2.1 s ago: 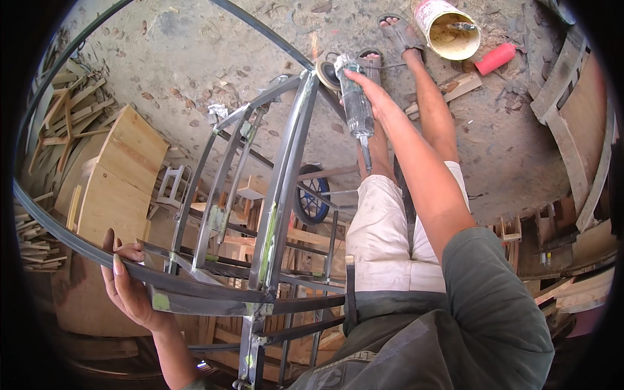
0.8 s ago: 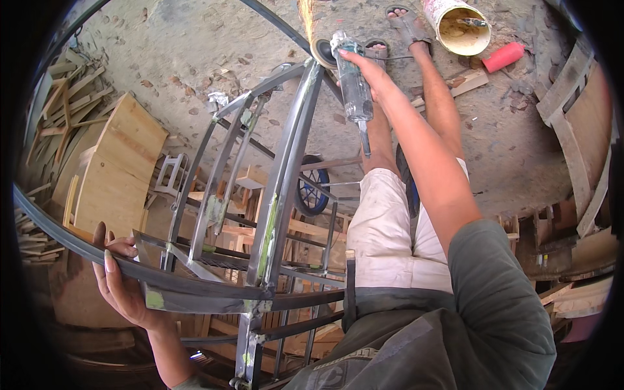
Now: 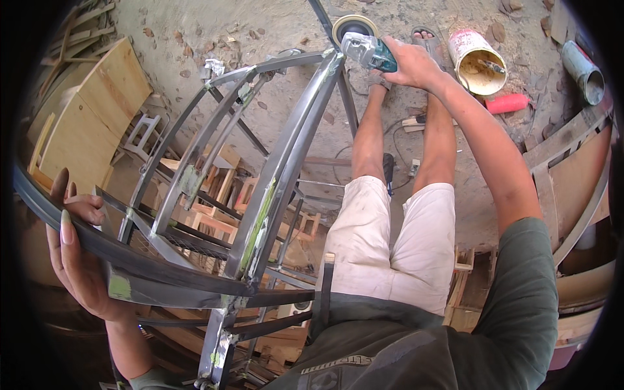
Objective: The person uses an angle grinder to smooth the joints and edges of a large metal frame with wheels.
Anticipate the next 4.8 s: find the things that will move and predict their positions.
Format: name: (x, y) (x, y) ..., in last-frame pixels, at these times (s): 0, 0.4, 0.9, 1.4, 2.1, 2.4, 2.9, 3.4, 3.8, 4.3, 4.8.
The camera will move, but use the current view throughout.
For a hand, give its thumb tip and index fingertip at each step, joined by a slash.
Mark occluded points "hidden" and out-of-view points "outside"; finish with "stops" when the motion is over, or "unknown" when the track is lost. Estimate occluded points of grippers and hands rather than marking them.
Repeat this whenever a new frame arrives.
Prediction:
angle grinder: (369, 52) (369, 53) (366, 53) (388, 91) (375, 96) (375, 97) (366, 155) (332, 242) (358, 228) (360, 245) (534, 246)
hinged rectangular metal door of the wheeled frame: (88, 240) (96, 249) (95, 250) (103, 250) (83, 248) (83, 252) (85, 224) (78, 204) (74, 195) (81, 183) (88, 165)
left hand: (63, 230)/(67, 176) (63, 239)/(64, 183) (60, 240)/(78, 208) (72, 258)/(64, 199) (52, 232)/(57, 178) (51, 229)/(55, 177) (59, 215)/(72, 169) (65, 202)/(79, 158) (72, 196)/(84, 161) (77, 184)/(86, 150) (87, 166)/(99, 156)
right hand: (386, 72)/(386, 42) (391, 70)/(379, 37) (385, 71)/(378, 39) (383, 74)/(381, 72) (372, 79)/(370, 75) (372, 80)/(369, 79) (364, 164)/(356, 141) (340, 279)/(329, 226) (352, 257)/(349, 202) (353, 269)/(346, 211) unknown

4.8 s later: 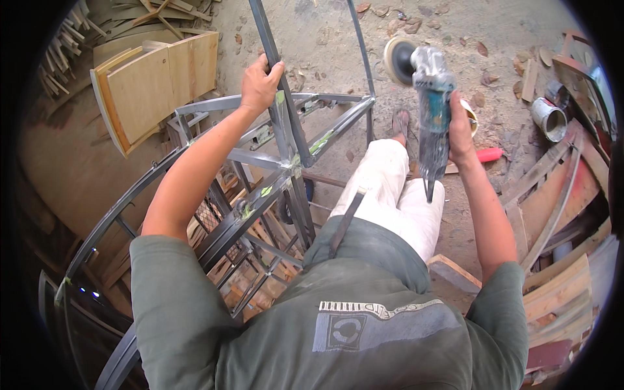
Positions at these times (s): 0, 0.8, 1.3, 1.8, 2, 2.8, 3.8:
angle grinder: (433, 112) (553, 154) hidden outside (407, 5) (367, 12) (368, 11)
hinged rectangular metal door of the wheeled frame: (274, 63) (284, 53) (286, 50) (260, 30) (250, 26) (251, 22) (254, 18)
left hand: (281, 62)/(277, 66) (294, 75)/(287, 73) (297, 70)/(287, 75) (264, 18)/(269, 29) (254, 18)/(261, 27) (245, 15)/(253, 25) (249, 9)/(256, 22)
right hand: (455, 90)/(427, 96) (581, 151)/(558, 136) unknown

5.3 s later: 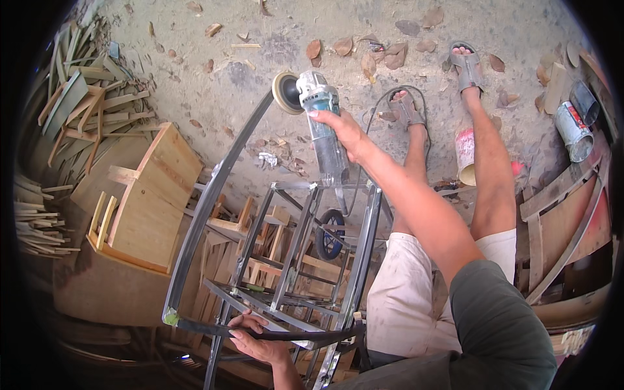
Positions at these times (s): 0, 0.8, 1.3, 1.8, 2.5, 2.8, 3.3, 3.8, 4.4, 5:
angle grinder: (324, 131) (318, 140) (303, 158) (244, 322) (259, 316) (268, 315) (294, 337) (280, 338) (258, 292) (272, 269)
hinged rectangular metal door of the wheeled frame: (249, 334) (252, 335) (245, 329) (255, 323) (257, 332) (257, 326) (263, 317) (266, 313) (262, 315) (258, 312)
left hand: (233, 333)/(246, 320) (231, 332)/(244, 317) (234, 333)/(244, 312) (235, 338)/(235, 299) (237, 342)/(234, 302) (235, 343)/(228, 306) (274, 329)/(254, 313) (275, 324)/(265, 306) (274, 329)/(263, 308) (276, 330)/(262, 309)
right hand: (314, 115)/(313, 119) (316, 123)/(309, 132) (292, 154)/(294, 151) (253, 350)/(238, 306) (261, 344)/(249, 300) (273, 342)/(258, 298) (287, 345)/(288, 332) (268, 336)/(271, 336) (269, 321)/(263, 282) (276, 296)/(272, 259)

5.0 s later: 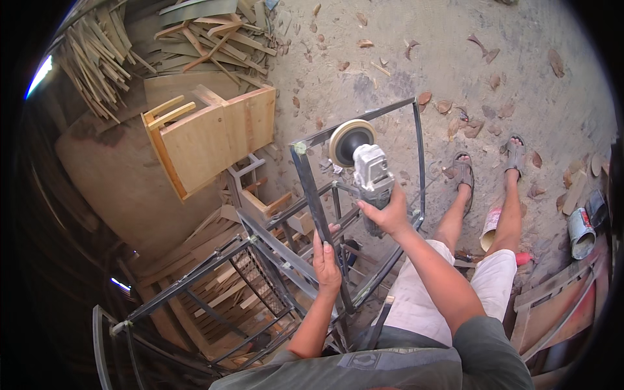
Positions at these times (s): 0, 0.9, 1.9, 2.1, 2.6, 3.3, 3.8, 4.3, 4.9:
angle grinder: (372, 180) (339, 196) (329, 153) (328, 110) (363, 90) (351, 100) (336, 139) (360, 105) outside
hinged rectangular metal door of the wheeled frame: (321, 222) (370, 217) (381, 203) (381, 198) (378, 223) (378, 230) (383, 211) (387, 180) (351, 222)
left hand: (327, 244)/(323, 224) (353, 246)/(346, 225) (345, 229)/(336, 216) (346, 230)/(337, 217) (350, 226)/(347, 223) (356, 228)/(356, 225) (352, 221)/(352, 219) (354, 204)/(351, 205) (324, 268)/(308, 295)
right hand: (360, 204)/(375, 176) (344, 234)/(368, 187) (313, 182)/(339, 129) (294, 118)/(335, 105) (327, 90)/(365, 106) (316, 107)/(353, 109) (311, 180)/(340, 122) (357, 140)/(363, 96) outside

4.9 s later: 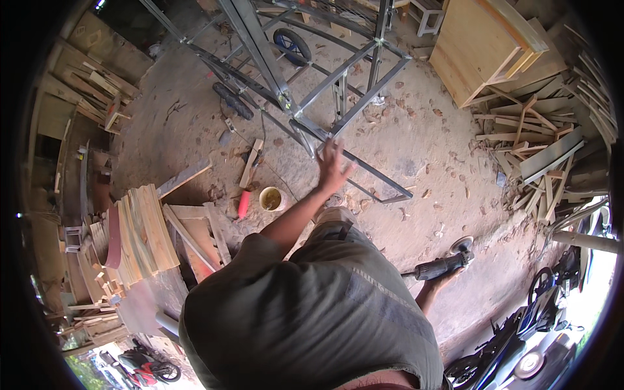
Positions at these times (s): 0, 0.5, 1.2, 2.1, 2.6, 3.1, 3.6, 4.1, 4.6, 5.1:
angle grinder: (443, 264) (421, 259) (425, 271) (434, 253) (334, 180) (276, 150) (275, 148) (270, 155) stops
left hand: (355, 165)/(340, 139) (252, 15)/(231, 25) (251, 14)/(240, 28) (257, 18)/(257, 27) (262, 18)/(259, 17) (255, 21)/(251, 18) (253, 21)/(252, 17) (250, 20)/(247, 16) (250, 19)/(248, 12) (248, 18)/(242, 14)
right hand: (464, 269)/(457, 256) (434, 256)/(428, 254) (444, 273)/(440, 262) (456, 259)/(450, 243) (352, 167)/(341, 166) (287, 135)/(277, 139) (284, 135)/(277, 138) (278, 140)/(273, 143) stops

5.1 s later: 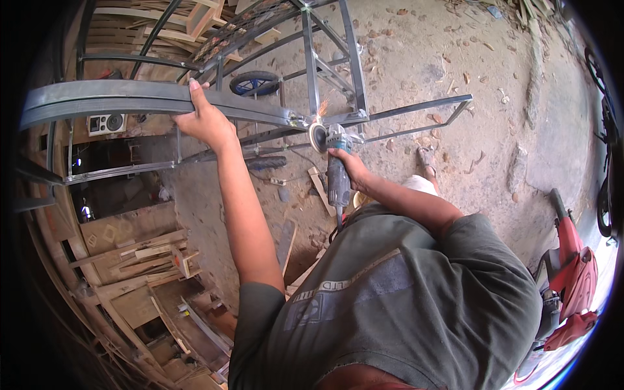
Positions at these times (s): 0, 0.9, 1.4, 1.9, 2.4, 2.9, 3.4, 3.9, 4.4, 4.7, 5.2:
angle grinder: (338, 168) (334, 161) (332, 178) (327, 173) (339, 173) (414, 141) (489, 154) (524, 164) (552, 160) (544, 159) (487, 147)
hinged rectangular metal door of the wheeled frame: (408, 109) (408, 109) (408, 109) (408, 109) (408, 109) (408, 109) (408, 109) (408, 109) (412, 130) (400, 165) (370, 198)
left hand: (194, 81)/(185, 86) (195, 83)/(187, 89) (197, 83)/(192, 83) (199, 85)/(197, 83) (196, 84)/(197, 83) (204, 80)/(205, 81) (209, 85)/(187, 92) (410, 120)/(418, 123) (423, 122)/(426, 124) (414, 161)/(419, 164) (386, 205)/(385, 204)
right hand: (331, 151)/(331, 155) (327, 146)/(326, 149) (324, 169)/(323, 165) (320, 174)/(318, 165) (333, 168)/(332, 163) (421, 125)/(412, 126) (520, 149)/(494, 135) (544, 153)/(530, 145) (560, 143)/(553, 140) (549, 142)/(546, 144) (479, 137)/(492, 134)

